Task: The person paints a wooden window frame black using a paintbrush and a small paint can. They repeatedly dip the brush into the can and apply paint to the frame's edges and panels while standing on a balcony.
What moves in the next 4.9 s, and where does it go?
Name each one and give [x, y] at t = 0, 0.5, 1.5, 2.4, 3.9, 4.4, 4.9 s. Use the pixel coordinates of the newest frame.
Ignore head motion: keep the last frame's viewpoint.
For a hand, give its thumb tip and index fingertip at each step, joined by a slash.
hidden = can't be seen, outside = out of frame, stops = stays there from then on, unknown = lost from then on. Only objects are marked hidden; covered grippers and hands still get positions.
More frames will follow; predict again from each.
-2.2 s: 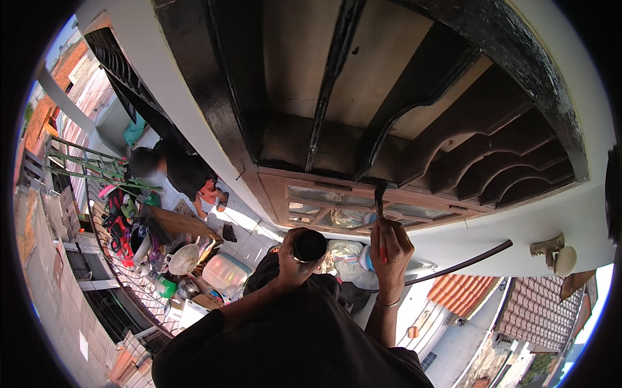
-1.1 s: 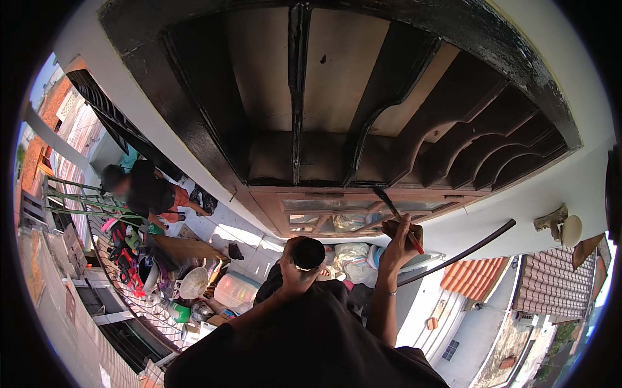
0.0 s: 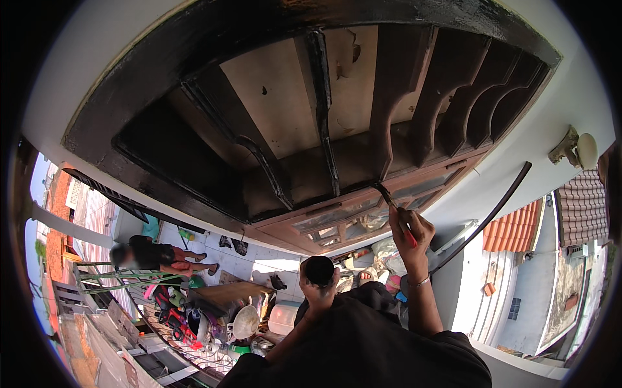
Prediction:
paintbrush with red-tipped wooden handle: [397, 212] [402, 210] [371, 217] [344, 236] [339, 244] [357, 229] [348, 224]
small can of black paint: [319, 271] [324, 270] [326, 268] [321, 268] [307, 270] [322, 267] [329, 264]
left hand: [336, 271]/[319, 262] [341, 270]/[324, 260] [344, 269]/[325, 258] [338, 268]/[319, 258] [325, 267]/[307, 261] [337, 267]/[317, 258] [343, 267]/[321, 255]
right hand: [394, 209]/[400, 215] [402, 206]/[408, 213] [368, 219]/[376, 222] [343, 232]/[349, 235] [341, 243]/[345, 244] [356, 234]/[360, 234] [352, 229]/[357, 230]

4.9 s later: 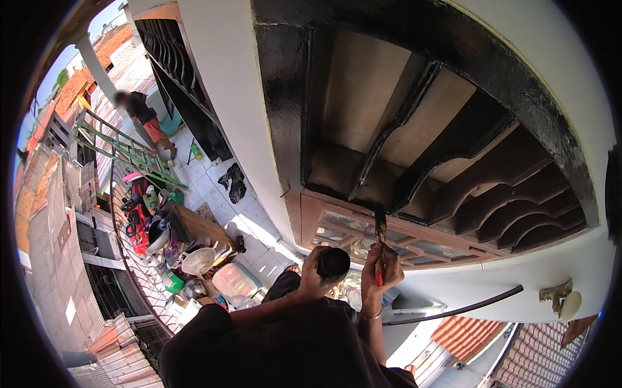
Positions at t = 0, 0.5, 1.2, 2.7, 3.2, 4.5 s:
paintbrush with red-tipped wooden handle: [380, 242] [431, 286] [414, 312] [435, 320] [434, 311] [449, 304]
small can of black paint: [333, 264] [340, 269] [396, 282] [400, 296] [407, 295] [403, 287]
left hand: [343, 274]/[331, 252] [348, 278]/[341, 259] [399, 290]/[403, 269] [401, 304]/[410, 285] [405, 303]/[413, 285] [406, 297]/[411, 275]
right hand: [380, 249]/[383, 252] [439, 290]/[434, 286] [414, 318]/[414, 316] [433, 323]/[432, 324] [427, 309]/[432, 308] [457, 302]/[454, 299]

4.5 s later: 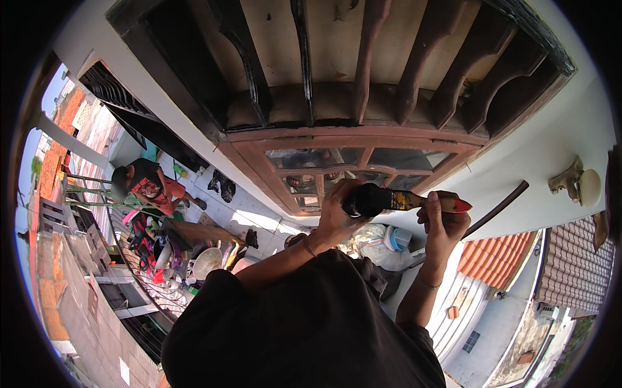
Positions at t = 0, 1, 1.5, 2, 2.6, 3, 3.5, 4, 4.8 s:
paintbrush with red-tipped wooden handle: [420, 202] [410, 193] [422, 190] [395, 199] [373, 193] [370, 156] [335, 3] outside outside
small can of black paint: [363, 201] [375, 197] [372, 191] [352, 195] [331, 196] [325, 189] [311, 208] [306, 216] [302, 218]
left hand: [374, 212]/[365, 183] [379, 208]/[373, 179] [373, 205]/[367, 175] [358, 210]/[352, 179] [340, 209]/[334, 180] [338, 203]/[328, 178] [323, 220]/[315, 197] [319, 226]/[310, 202] [315, 230]/[307, 205]
right hand: [428, 194]/[426, 195] [404, 188]/[411, 186] [443, 184]/[433, 189] [398, 205]/[404, 198] [383, 209]/[379, 197] [383, 186]/[387, 172] [350, 42]/[344, 19] [353, 3]/outside [352, 23]/[340, 1]

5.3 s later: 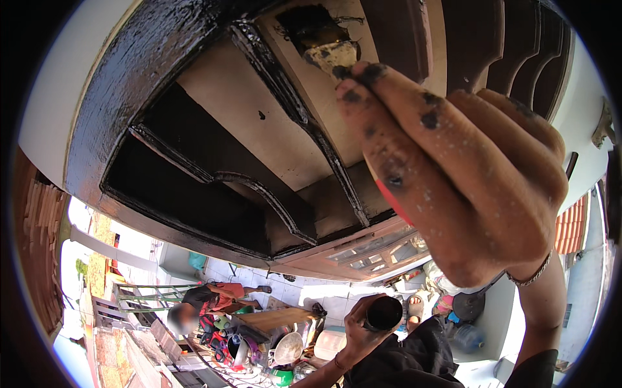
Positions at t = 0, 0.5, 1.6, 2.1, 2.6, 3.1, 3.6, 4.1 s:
paintbrush with red-tipped wooden handle: [340, 70] [449, 152] [330, 59] [351, 69] [360, 95] [383, 141] [330, 66] [337, 87]
small can of black paint: [383, 314] [371, 317] [329, 339] [324, 347] [328, 345] [332, 342] stops
left hand: [399, 322]/[385, 298] [389, 326]/[374, 307] [353, 341]/[334, 330] [354, 344]/[330, 331] [358, 343]/[335, 331] [357, 342]/[336, 332] [363, 334]/[343, 327] [360, 334]/[340, 328]
right hand: [404, 105]/[382, 78] [439, 156]/[481, 129] [322, 51]/[318, 58] [352, 89]/[353, 77] [357, 140]/[368, 100] [379, 191]/[402, 135] [332, 75]/[328, 71] [355, 87]/[337, 83]

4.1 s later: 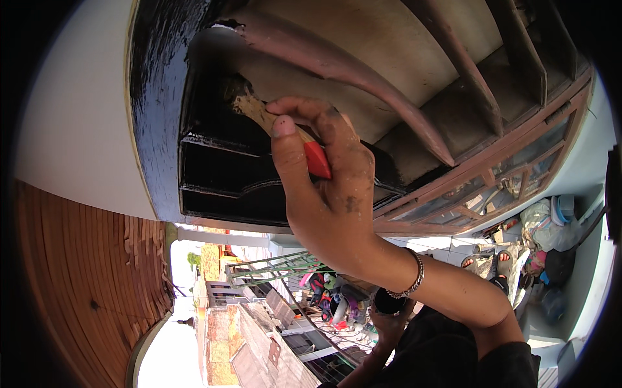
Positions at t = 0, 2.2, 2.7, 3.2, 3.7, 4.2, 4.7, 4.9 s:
paintbrush with red-tipped wooden handle: [269, 120] [279, 177] [277, 135] [319, 137] [319, 108] [279, 86] [286, 84] [268, 66]
small can of black paint: [390, 303] hidden hidden hidden [401, 285] [395, 285] [389, 281] [389, 282]
right hand: [276, 118]/[277, 109] [293, 187]/[291, 167] [292, 153]/[291, 140] [338, 163]/[342, 125] [331, 131]/[332, 113] [293, 101]/[297, 88] [306, 102]/[295, 92] [291, 84]/[288, 73]

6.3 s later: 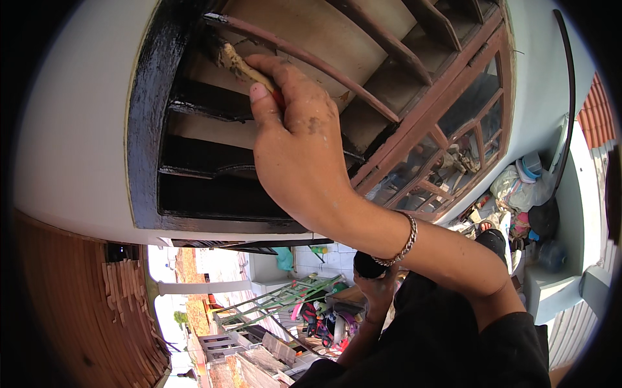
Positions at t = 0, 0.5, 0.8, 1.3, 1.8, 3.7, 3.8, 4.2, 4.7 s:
paintbrush with red-tipped wooden handle: [243, 68] [249, 74] [232, 58] [232, 61] [235, 71] [255, 71] [247, 71] [255, 79] [241, 72]
left hand: [398, 260]/[374, 249] [389, 257]/[369, 251] [389, 255]/[371, 248] [387, 251]/[371, 245] [391, 250]/[375, 244] [385, 259]/[366, 252] [386, 260]/[366, 252] stops
right hand: [262, 89]/[255, 72] [269, 100]/[261, 77] [254, 79]/[245, 59] [244, 77]/[241, 58] [248, 98]/[244, 69] [266, 90]/[263, 73] [261, 86]/[259, 71] [262, 93]/[259, 74] [260, 92]/[254, 74]

